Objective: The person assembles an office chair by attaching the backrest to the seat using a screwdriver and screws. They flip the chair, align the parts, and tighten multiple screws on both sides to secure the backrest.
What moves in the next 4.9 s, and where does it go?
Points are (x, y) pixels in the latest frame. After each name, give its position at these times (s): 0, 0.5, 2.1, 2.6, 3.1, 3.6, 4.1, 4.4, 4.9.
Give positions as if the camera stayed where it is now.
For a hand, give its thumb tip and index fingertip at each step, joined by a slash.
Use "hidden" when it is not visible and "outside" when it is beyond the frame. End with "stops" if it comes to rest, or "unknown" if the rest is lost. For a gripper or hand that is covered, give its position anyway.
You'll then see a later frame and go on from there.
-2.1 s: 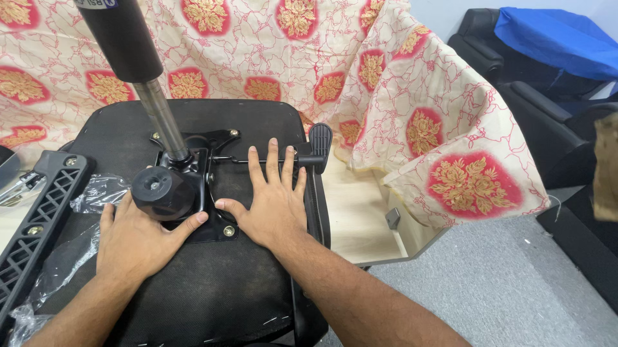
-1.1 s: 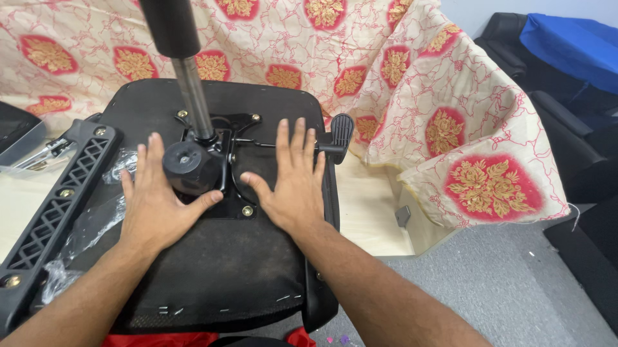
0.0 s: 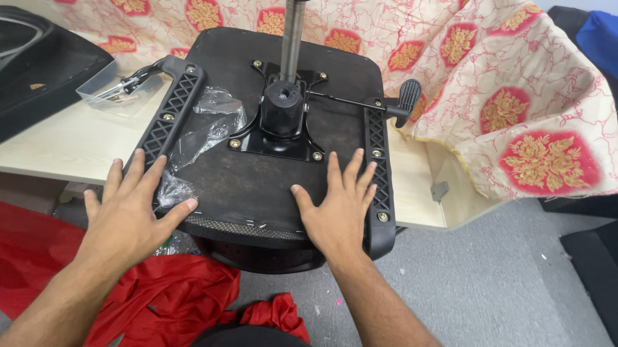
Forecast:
black-handled screwdriver with long shaft: hidden hidden (69, 8) outside outside outside (81, 59) (89, 75) (101, 102)
black-handled screwdriver with ribbed grip: hidden hidden hidden hidden hidden hidden (116, 75) (120, 91) (128, 120)
clear plastic box of screws: (121, 92) (121, 92) (121, 92) (121, 92) (121, 92) (121, 92) (116, 80) (114, 92) (111, 115)
left hand: (195, 206)/(162, 156) (141, 155)/(88, 123) unknown
right hand: (295, 190)/(337, 153) (292, 173)/(332, 122) (147, 95)/(164, 75) (165, 109)/(178, 93) (173, 81)/(193, 64) (170, 65)/(178, 53) (180, 87)/(189, 78) (184, 95)/(194, 89) (172, 87)/(181, 79)

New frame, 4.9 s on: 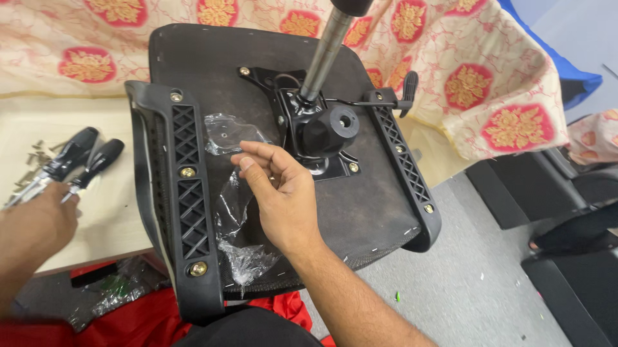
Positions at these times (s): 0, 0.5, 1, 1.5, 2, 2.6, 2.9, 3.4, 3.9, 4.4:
black-handled screwdriver with long shaft: (50, 173) (10, 164) (2, 181) stops
black-handled screwdriver with ribbed grip: (82, 179) (71, 210) (71, 210) (45, 189) (204, 156) (211, 251) (215, 243) (204, 259) (203, 266) (203, 272)
clear plastic box of screws: (63, 183) (61, 222) stops
left hand: (77, 207)/(66, 204) (16, 179)/outside (44, 181)/(30, 182) (61, 199)/(44, 190) (190, 201)/(192, 161) (222, 296)/(140, 239) (231, 286)/(139, 223) (228, 283)/(157, 215) (230, 276)/(152, 220) (224, 284)/(153, 220)
right hand: (244, 164)/(240, 146) (225, 168)/(220, 150) (238, 170)/(232, 154) (242, 176)/(235, 158) (186, 173)/(204, 93) (174, 255)/(190, 169) (176, 255)/(195, 167) (159, 272)/(180, 180) (155, 286)/(180, 190) (169, 280)/(179, 167)

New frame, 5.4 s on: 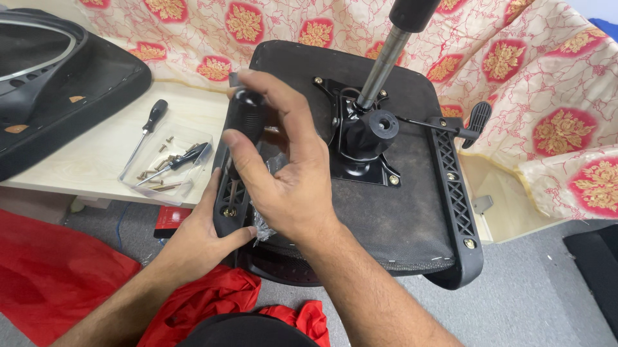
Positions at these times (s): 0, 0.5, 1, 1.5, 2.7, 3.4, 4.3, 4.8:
black office chair: (345, 164) (345, 164) (345, 164) (338, 162) (337, 176) (339, 146) (340, 125) (342, 130)
black-handled screwdriver with ribbed grip: (241, 137) (238, 146) (311, 129) (474, 297) (480, 271) (495, 191) (503, 116) (519, 156)
left hand: (253, 233)/(212, 170) (251, 233)/(214, 167) (250, 230)/(207, 171) (232, 226)/(222, 199) (222, 220)/(211, 182) (240, 102)/(226, 95) outside/(241, 7) (266, 44)/(229, 0)
right hand: (221, 141)/(239, 91) (209, 146)/(225, 98) (310, 111)/(360, 61) (469, 235)/(464, 244) (470, 234)/(473, 219) (493, 139)/(489, 141) (512, 47)/(500, 71) (582, 127)/(558, 137)

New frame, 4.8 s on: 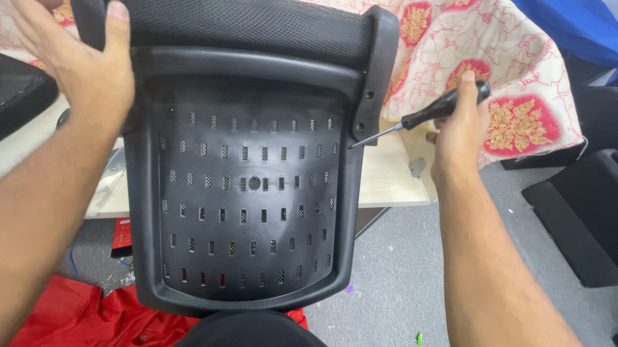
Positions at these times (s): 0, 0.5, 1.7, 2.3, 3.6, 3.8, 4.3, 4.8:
black office chair: (253, 116) (252, 130) stops
black-handled screwdriver with ribbed grip: (420, 117) (410, 176) (400, 149) (404, 142) (405, 134) (410, 129) (412, 126) (407, 131)
left hand: (125, 34)/outside (298, 92)/(294, 61) (304, 99)/(303, 65) (310, 95)/(303, 66) (312, 97)/(308, 69) (319, 90)/(317, 65) (401, 112)/(402, 125) (393, 112)/(404, 124)
right hand: (468, 77)/(454, 92) (426, 174)/(437, 167) (422, 152)/(404, 139) (429, 145)/(406, 137) (409, 150)/(410, 128) (412, 135)/(417, 123) (419, 134)/(415, 120) (412, 147)/(404, 146)

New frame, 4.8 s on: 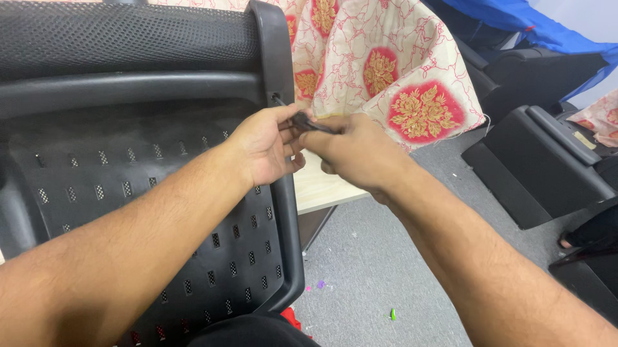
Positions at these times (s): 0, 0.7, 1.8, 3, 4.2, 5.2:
left hand: (295, 106)/(307, 116) (294, 99)/(311, 106) (231, 106)/(226, 75) (231, 103)/(224, 72) (269, 103)/(220, 87) (268, 101)/(219, 85)
right hand: (311, 140)/(307, 139) (303, 143)/(305, 118) (313, 124)/(312, 107) (319, 141)/(307, 108) (319, 145)/(306, 120) (316, 141)/(301, 113)

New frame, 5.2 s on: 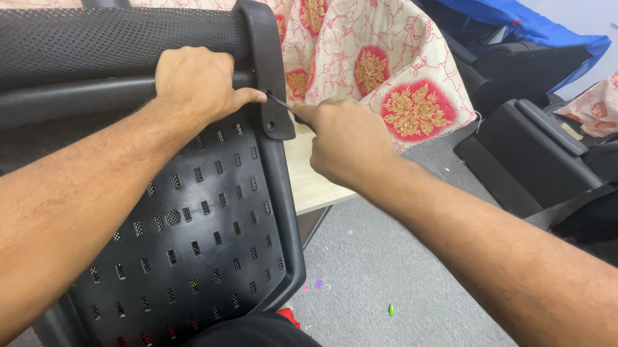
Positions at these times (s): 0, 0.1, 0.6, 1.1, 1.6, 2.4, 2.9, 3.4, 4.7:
black-handled screwdriver with ribbed grip: (303, 119) (304, 120) (304, 121) (304, 118) (308, 117) (297, 110) (300, 111) (309, 106) (303, 106)
left hand: (264, 103)/(215, 90) (264, 102)/(215, 87) (264, 104)/(215, 87) (264, 103)/(215, 88) (263, 103)/(215, 88) (259, 86)/(229, 75) (290, 97)/(298, 106) (283, 91)/(294, 95) (278, 89)/(291, 96)
right hand: (314, 140)/(298, 114) (311, 138)/(294, 110) (306, 127)/(296, 116) (310, 138)/(291, 116) (313, 129)/(294, 105) (317, 134)/(295, 116) (297, 125)/(302, 103) (308, 116)/(319, 99) (318, 123)/(314, 90)

